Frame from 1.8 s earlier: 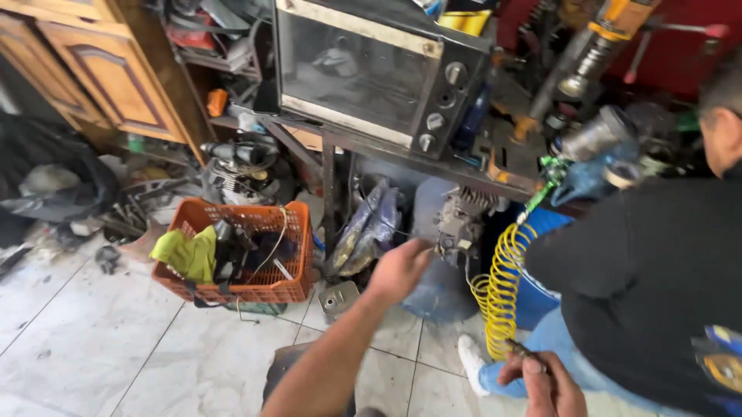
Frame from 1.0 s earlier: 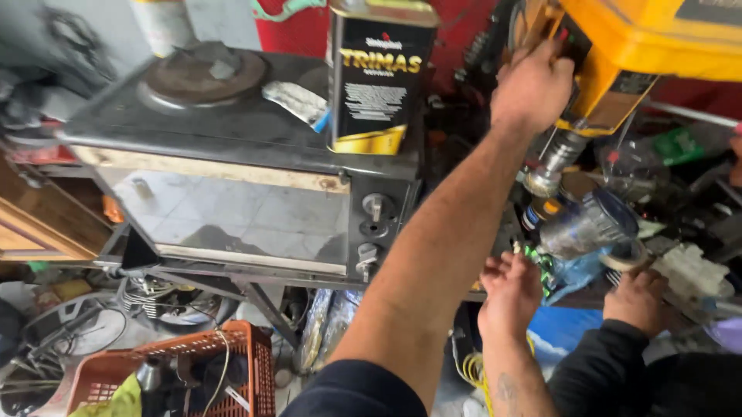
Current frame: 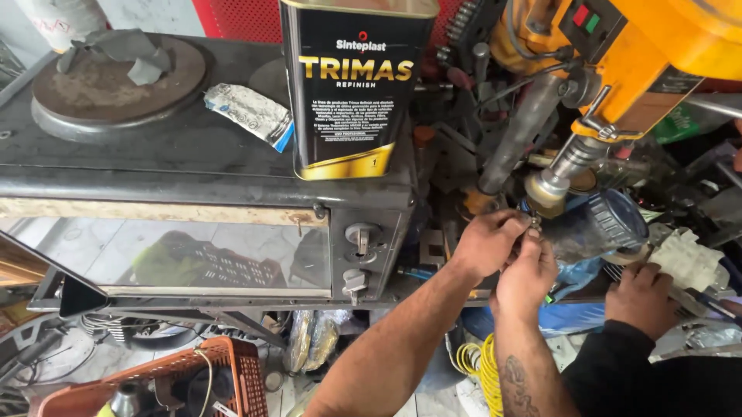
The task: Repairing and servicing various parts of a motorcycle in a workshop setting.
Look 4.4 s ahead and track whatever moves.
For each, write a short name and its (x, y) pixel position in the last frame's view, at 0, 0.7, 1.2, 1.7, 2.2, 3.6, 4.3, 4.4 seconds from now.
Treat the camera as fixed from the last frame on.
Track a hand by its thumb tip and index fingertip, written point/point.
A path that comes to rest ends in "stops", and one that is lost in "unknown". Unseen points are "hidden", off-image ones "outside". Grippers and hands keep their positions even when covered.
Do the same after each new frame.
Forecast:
spark plug: (534, 224) (543, 224) (541, 232) (540, 224) (542, 224) (528, 208) (523, 204) (525, 203)
left hand: (523, 220)/(532, 225) (535, 220)/(538, 220) (530, 226)/(534, 222) (535, 221)/(536, 217) (532, 221)/(534, 214) (520, 209)/(522, 204) (509, 207)/(521, 203) (510, 206)/(522, 202)
right hand: (535, 232)/(520, 236) (543, 232)/(526, 236) (538, 240)/(523, 245) (540, 236)/(523, 228) (546, 231)/(526, 217) (539, 218)/(517, 210) (525, 217)/(507, 218) (527, 217)/(508, 215)

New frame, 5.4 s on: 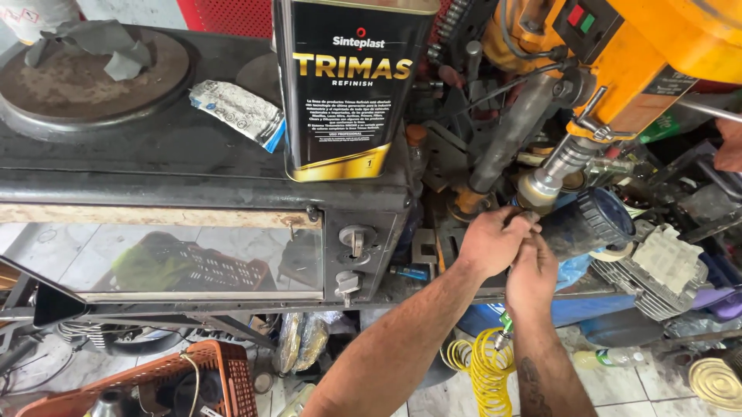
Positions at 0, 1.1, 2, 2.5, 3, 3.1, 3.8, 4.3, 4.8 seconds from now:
spark plug: (532, 227) (533, 244) (529, 287) (539, 275) (417, 272) (389, 303) outside outside outside
left hand: (530, 217)/(534, 221) (494, 141)/(497, 122) (535, 60)/(532, 13) (395, 1)/outside (366, 296)/(380, 290) (348, 354)/(364, 345) outside outside outside
right hand: (528, 235)/(513, 235) (524, 254)/(529, 255) (506, 296)/(529, 289) (549, 289)/(549, 285) (420, 294)/(419, 288) (401, 311)/(400, 305) outside outside outside

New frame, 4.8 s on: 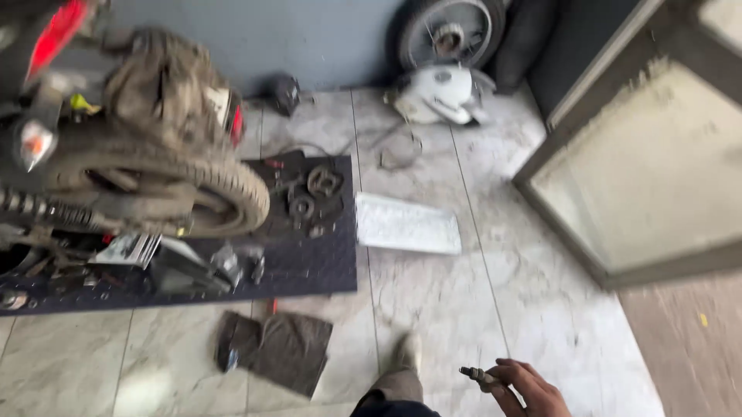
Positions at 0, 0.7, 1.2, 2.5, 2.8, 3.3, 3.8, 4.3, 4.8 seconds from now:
spark plug: (479, 376) (430, 69) outside outside outside outside outside outside outside
left hand: (273, 392)/(275, 384) (413, 60)/(421, 71) outside outside outside outside outside outside outside
right hand: (492, 376)/(494, 368) (437, 69)/(432, 66) outside outside outside outside outside outside outside

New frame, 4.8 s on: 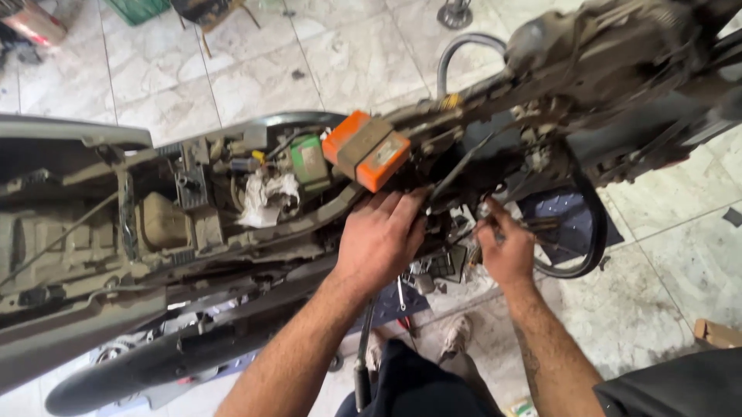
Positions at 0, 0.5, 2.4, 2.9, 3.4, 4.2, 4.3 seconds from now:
left hand: (423, 221)/(421, 194) (422, 218)/(419, 189) outside outside outside outside unknown
right hand: (486, 225)/(488, 198) (488, 219)/(489, 190) (364, 319)/(365, 295) unknown

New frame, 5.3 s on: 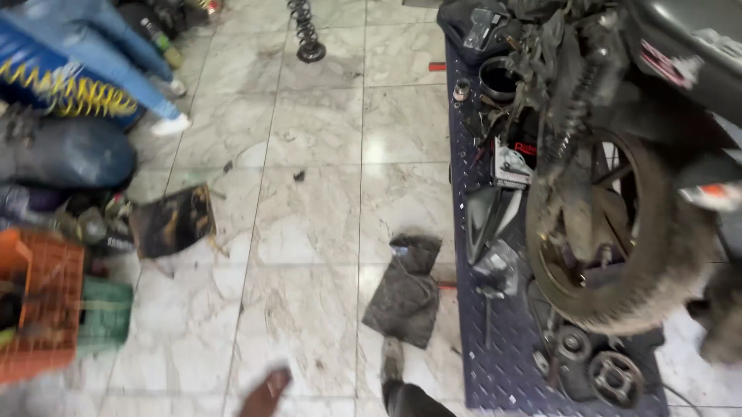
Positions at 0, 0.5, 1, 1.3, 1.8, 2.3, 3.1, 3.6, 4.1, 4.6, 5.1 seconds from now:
small clear plastic case: (481, 25) (481, 25) (481, 25) (481, 25) (481, 25) (517, 4) outside (523, 68) (543, 76) (551, 53) (551, 53)
dark gray socket set case: (473, 32) (473, 32) (473, 32) (473, 32) (473, 32) (473, 32) (473, 32) (473, 32) (473, 32) (515, 20) outside

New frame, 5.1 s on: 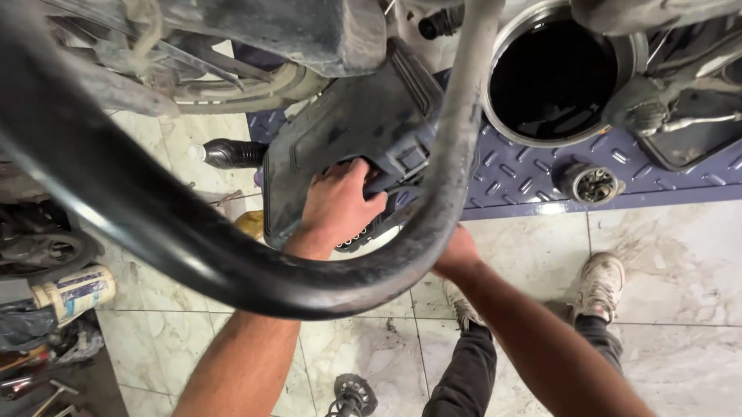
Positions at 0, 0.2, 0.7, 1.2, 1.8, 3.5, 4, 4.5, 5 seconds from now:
dark gray socket set case: (351, 151) (354, 154) (372, 169) (380, 173) (387, 167) (414, 112) (414, 112) (418, 116) (399, 123)
left hand: (381, 194)/(366, 177) (374, 196)/(363, 176) (362, 184)/(353, 167) (424, 251)/(411, 229) (427, 236)/(412, 221) unknown
right hand: (412, 244)/(417, 231) (409, 243)/(405, 224) (414, 270)/(414, 240) (462, 303)/(467, 277) (495, 332)/(498, 317) outside outside outside (453, 129)/(453, 117)

